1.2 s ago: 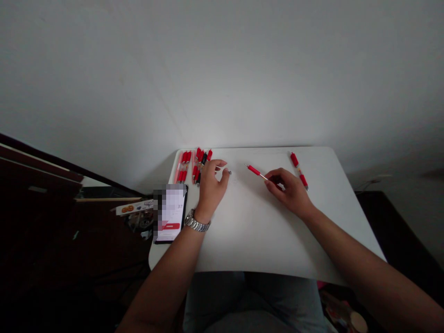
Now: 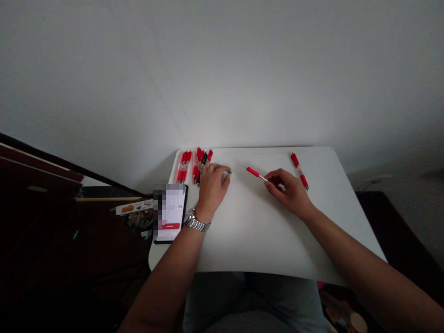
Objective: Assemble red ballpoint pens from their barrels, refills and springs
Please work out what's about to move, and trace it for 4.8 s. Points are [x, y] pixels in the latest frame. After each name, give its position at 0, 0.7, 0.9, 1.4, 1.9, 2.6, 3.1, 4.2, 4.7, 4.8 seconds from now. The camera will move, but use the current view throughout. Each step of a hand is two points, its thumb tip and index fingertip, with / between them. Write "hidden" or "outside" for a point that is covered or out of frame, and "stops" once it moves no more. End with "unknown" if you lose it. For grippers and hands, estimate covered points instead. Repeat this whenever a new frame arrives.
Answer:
small pen spring: hidden hidden [226, 171] [231, 168] [233, 168] [237, 168] [239, 170] [242, 172] stops
left hand: [228, 176]/[231, 171] [226, 172]/[227, 168] [226, 172]/[227, 167] [231, 168]/[227, 165] [234, 170]/[231, 167] [237, 171]/[234, 167] [238, 172]/[236, 168] [243, 176]/[240, 173] stops

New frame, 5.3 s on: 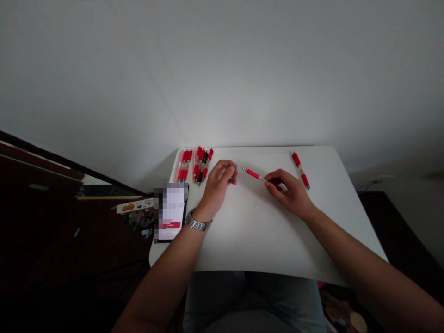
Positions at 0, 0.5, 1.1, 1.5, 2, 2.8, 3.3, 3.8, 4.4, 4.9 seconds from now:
silver pen tip cone: hidden hidden [230, 171] [230, 172] [236, 166] [239, 169] [242, 171] stops
left hand: [235, 168]/[235, 170] [230, 170]/[231, 165] [230, 175]/[233, 171] [230, 175]/[233, 172] [236, 170]/[237, 166] [240, 171]/[239, 168] [243, 174]/[242, 170] [246, 176]/[246, 172] [243, 173]/[241, 169] [245, 175]/[245, 170]

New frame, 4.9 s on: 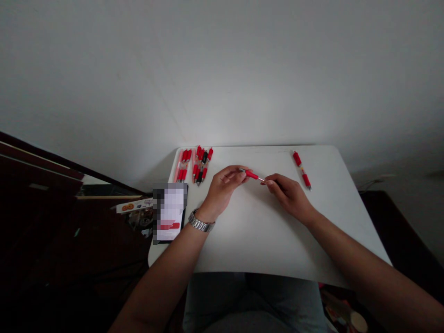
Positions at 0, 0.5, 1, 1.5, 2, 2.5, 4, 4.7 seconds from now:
red ballpoint pen: [262, 180] [257, 178] [259, 178] [258, 174] [256, 172] [256, 171] [257, 174] [265, 173]
left hand: [245, 176]/[246, 170] [241, 171]/[240, 167] [242, 172]/[241, 167] [240, 171]/[240, 166] [237, 169]/[236, 166] [236, 168]/[236, 165] [238, 169]/[237, 167] [244, 175]/[243, 172]
right hand: [267, 183]/[262, 186] [262, 189]/[264, 178] [272, 179]/[265, 186] [270, 180]/[268, 183] [267, 182]/[270, 177] [269, 182]/[270, 172] [271, 181]/[268, 182] [277, 172]/[276, 172]

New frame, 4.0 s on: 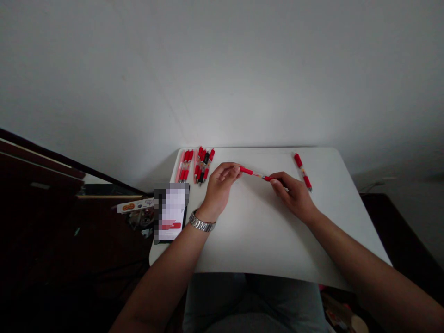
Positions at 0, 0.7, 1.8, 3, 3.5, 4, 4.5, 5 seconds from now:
red ballpoint pen: [258, 175] [266, 174] [265, 194] [263, 190] stops
silver pen tip cone: hidden [242, 175] [250, 212] stops
left hand: [239, 170]/[238, 167] [245, 175]/[244, 173] [264, 200]/[266, 187] [264, 199]/[270, 175] stops
right hand: [272, 182]/[268, 183] [278, 173]/[277, 173] [273, 178]/[269, 176] [268, 180]/[271, 167] stops

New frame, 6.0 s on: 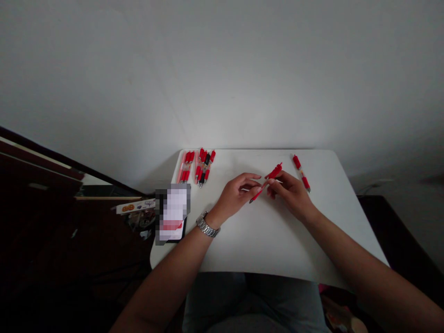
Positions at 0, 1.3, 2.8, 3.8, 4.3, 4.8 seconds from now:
red ballpoint pen: [265, 184] [292, 173] [297, 173] stops
red ballpoint pen: [210, 166] [210, 166] [210, 166] [210, 166] [213, 161] [220, 169]
left hand: [262, 189]/[261, 180] [243, 177]/[246, 175] [245, 179]/[248, 178] [226, 170]/[224, 162] [224, 173]/[217, 162] [219, 174]/[223, 167]
right hand: [269, 181]/[269, 183] [291, 171]/[292, 171] [267, 184]/[272, 189] stops

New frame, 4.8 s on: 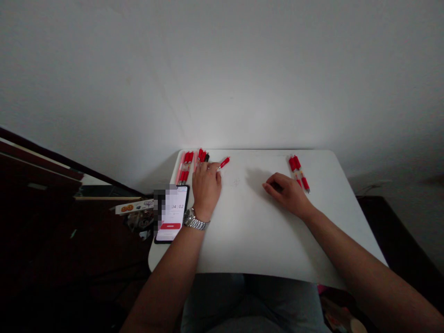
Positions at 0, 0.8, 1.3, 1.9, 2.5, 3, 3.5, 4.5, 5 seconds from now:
red ballpoint pen: [218, 168] [231, 173] [249, 183] [254, 180] [258, 183] [261, 187] [261, 189] [263, 187] [263, 185]
left hand: [217, 173]/[221, 167] [231, 175]/[237, 170] [248, 186]/[253, 182] [244, 179]/[246, 173] [247, 179]/[249, 179] [248, 177]/[255, 177] [249, 180]/[258, 175] [249, 179]/[257, 175] [248, 178]/[252, 175]
right hand: [265, 185]/[270, 190] [265, 184]/[269, 189] [264, 184]/[264, 179] [264, 185]/[262, 183] [263, 188]/[261, 183] [261, 189]/[258, 192] [262, 189]/[256, 197] [259, 190]/[258, 190] [262, 186]/[257, 186]

